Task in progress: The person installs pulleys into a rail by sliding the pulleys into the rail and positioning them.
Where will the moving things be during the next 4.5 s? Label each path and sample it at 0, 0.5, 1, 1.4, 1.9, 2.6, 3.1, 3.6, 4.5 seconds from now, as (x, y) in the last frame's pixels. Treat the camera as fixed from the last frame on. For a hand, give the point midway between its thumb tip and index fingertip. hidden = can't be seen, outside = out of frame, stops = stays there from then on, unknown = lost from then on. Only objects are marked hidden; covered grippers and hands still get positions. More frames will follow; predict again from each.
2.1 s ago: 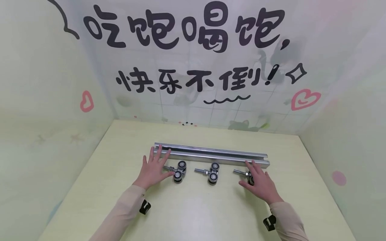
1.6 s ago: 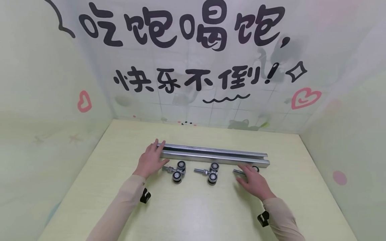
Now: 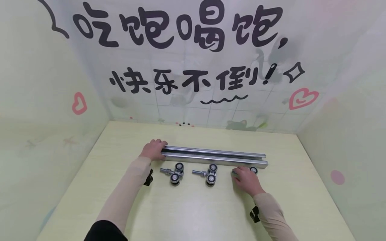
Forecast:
metal four-wheel pulley with bolt: (249, 173) (250, 174) (249, 174) (249, 174) (248, 174) (247, 174) (242, 174) (239, 173) (237, 178)
right hand: (228, 174) (228, 174) (228, 173) (228, 172) (228, 172) (226, 176) (222, 177) (220, 176) (235, 171)

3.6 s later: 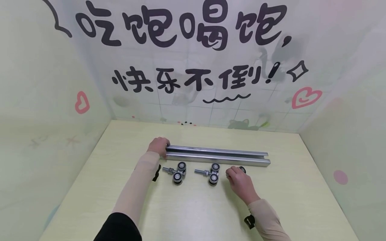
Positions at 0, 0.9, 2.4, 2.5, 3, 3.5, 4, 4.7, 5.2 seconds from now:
right hand: (222, 175) (238, 170) (236, 169) (236, 169) (240, 168) stops

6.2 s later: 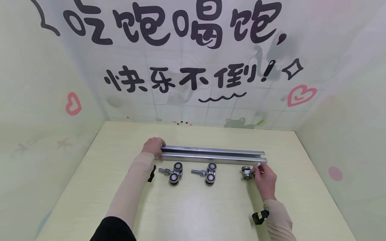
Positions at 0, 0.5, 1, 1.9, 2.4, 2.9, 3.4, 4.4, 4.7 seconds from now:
metal four-wheel pulley with bolt: (249, 172) (260, 172) (270, 173) (275, 163) (272, 159) (271, 158) (268, 156) stops
right hand: (250, 165) (261, 165) (272, 167) (277, 157) (273, 153) (271, 151) (269, 150) (264, 150) (264, 151)

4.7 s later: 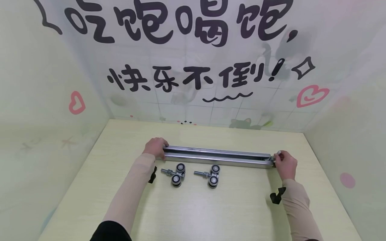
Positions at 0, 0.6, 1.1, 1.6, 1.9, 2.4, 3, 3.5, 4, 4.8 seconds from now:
metal four-wheel pulley with bolt: (271, 159) (273, 159) (272, 158) (269, 158) (267, 158) (260, 157) (255, 157) (245, 156) stops
right hand: (271, 154) (273, 151) (270, 151) (267, 151) (265, 151) (258, 152) (251, 152) (241, 151) (240, 150) (249, 160)

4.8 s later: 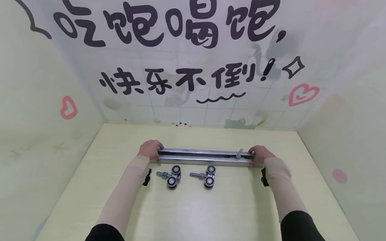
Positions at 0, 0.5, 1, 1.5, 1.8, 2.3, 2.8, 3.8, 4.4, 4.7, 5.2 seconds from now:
metal four-wheel pulley with bolt: (238, 156) (238, 156) (238, 156) (238, 156) (238, 156) (239, 155) (238, 156) (239, 157) (232, 156) (229, 156) (222, 155)
left hand: (156, 155) (157, 155) (179, 149) (221, 146) (236, 146) (242, 152) (238, 151) (239, 147) (232, 146) (228, 146) (220, 147)

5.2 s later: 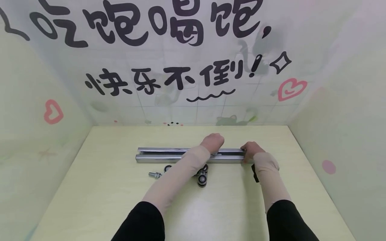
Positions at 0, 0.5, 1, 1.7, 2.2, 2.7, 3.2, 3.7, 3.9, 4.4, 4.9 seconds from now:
metal four-wheel pulley with bolt: (215, 153) (208, 153) (203, 153) (191, 152) (184, 152) (175, 152) (168, 152) (159, 151) (156, 151) (146, 151) (145, 151)
left hand: (211, 145) (203, 147) (197, 148) (184, 149) (177, 149) (168, 149) (161, 148) (150, 148) (147, 148) (137, 148) (138, 149)

